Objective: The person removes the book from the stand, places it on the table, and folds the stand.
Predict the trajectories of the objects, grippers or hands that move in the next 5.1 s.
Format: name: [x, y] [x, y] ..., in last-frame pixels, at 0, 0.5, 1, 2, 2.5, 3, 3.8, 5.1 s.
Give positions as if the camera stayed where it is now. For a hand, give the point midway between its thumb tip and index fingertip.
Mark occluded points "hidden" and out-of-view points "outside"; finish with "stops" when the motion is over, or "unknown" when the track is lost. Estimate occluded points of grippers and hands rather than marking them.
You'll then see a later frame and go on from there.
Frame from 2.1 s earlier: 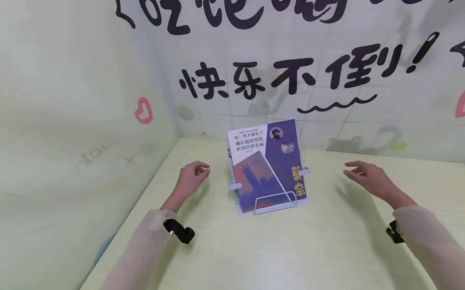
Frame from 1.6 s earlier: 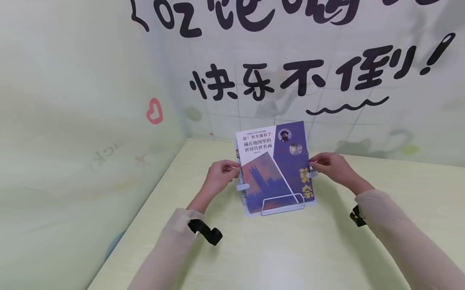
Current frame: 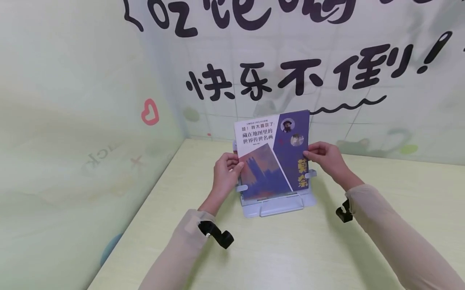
purple art book: [273, 156] [279, 134] [312, 137] [386, 206] [392, 224] [392, 230] [391, 234] [380, 232]
left hand: [235, 160] [236, 141] [264, 142] [333, 197] [338, 214] [338, 220] [334, 220] [266, 184]
right hand: [299, 152] [306, 136] [342, 137] [420, 205] [422, 222] [418, 227] [425, 231] [320, 166]

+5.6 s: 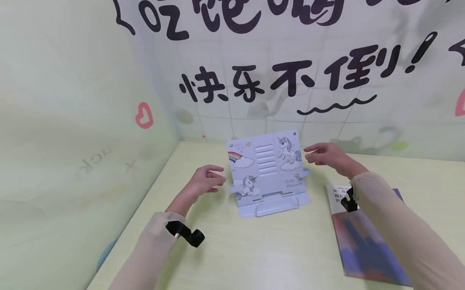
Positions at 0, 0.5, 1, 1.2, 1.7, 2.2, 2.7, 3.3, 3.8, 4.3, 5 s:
unicorn folding book stand: [268, 172] [268, 171] [269, 172] [269, 173] [270, 175] [269, 177] [271, 179] [272, 179] [271, 180] [271, 180] [275, 186]
left hand: [219, 174] [227, 169] [229, 168] [230, 171] [233, 179] [238, 185] [245, 190] [245, 190] [246, 189] [247, 191] [258, 203]
right hand: [298, 154] [293, 156] [294, 155] [293, 155] [290, 151] [283, 149] [280, 148] [287, 156] [287, 192] [285, 196] [291, 197]

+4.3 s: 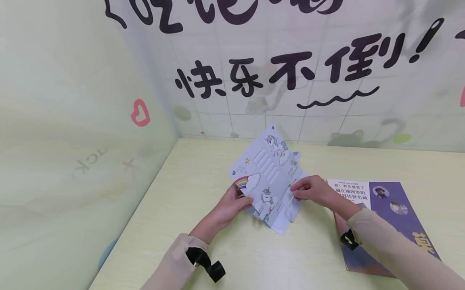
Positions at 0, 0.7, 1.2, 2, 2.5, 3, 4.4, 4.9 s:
unicorn folding book stand: [271, 177] [275, 183] [279, 186] [281, 186] [281, 187] [281, 187] [297, 189] [302, 188]
left hand: [246, 189] [258, 200] [267, 205] [261, 201] [241, 157] [251, 159] [296, 153] [306, 154]
right hand: [285, 193] [292, 193] [295, 190] [299, 188] [279, 204] [267, 208] [297, 204] [303, 204]

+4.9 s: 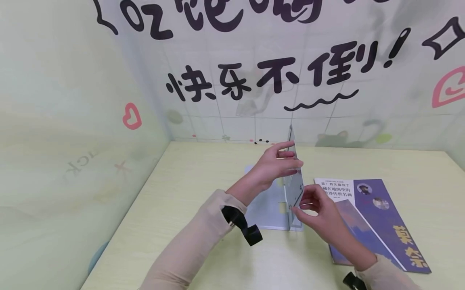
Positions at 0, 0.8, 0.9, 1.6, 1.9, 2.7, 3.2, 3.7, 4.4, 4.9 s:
left hand: [292, 153] [250, 164] [248, 174] [253, 191] [259, 193] [264, 199] [264, 200] [264, 200] [279, 158] [282, 152]

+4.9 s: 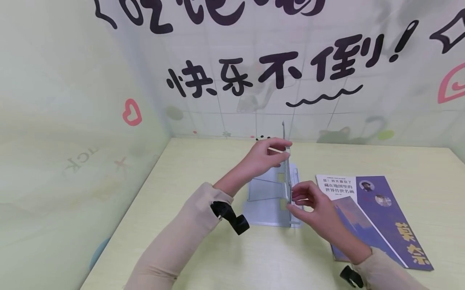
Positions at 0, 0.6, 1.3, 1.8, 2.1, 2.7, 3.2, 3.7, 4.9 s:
unicorn folding book stand: [285, 182] [274, 180] [265, 181] [262, 184] [260, 187] [260, 191] stops
left hand: [284, 149] [263, 152] [233, 164] [223, 175] [220, 182] [220, 189] stops
right hand: [283, 196] [269, 199] [250, 203] [242, 208] [239, 212] [238, 217] [237, 214] [263, 194] [294, 202]

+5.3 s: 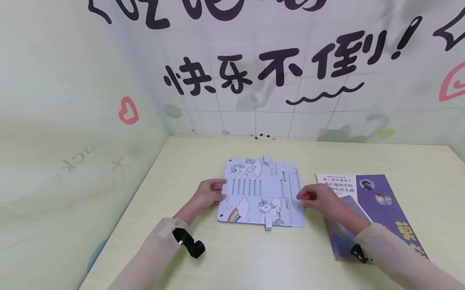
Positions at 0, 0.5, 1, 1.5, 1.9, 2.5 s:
left hand: [220, 188] [220, 188] [220, 188] [226, 164] [250, 158] [260, 155]
right hand: [292, 201] [286, 203] [282, 205] [281, 221] [271, 239] [266, 233]

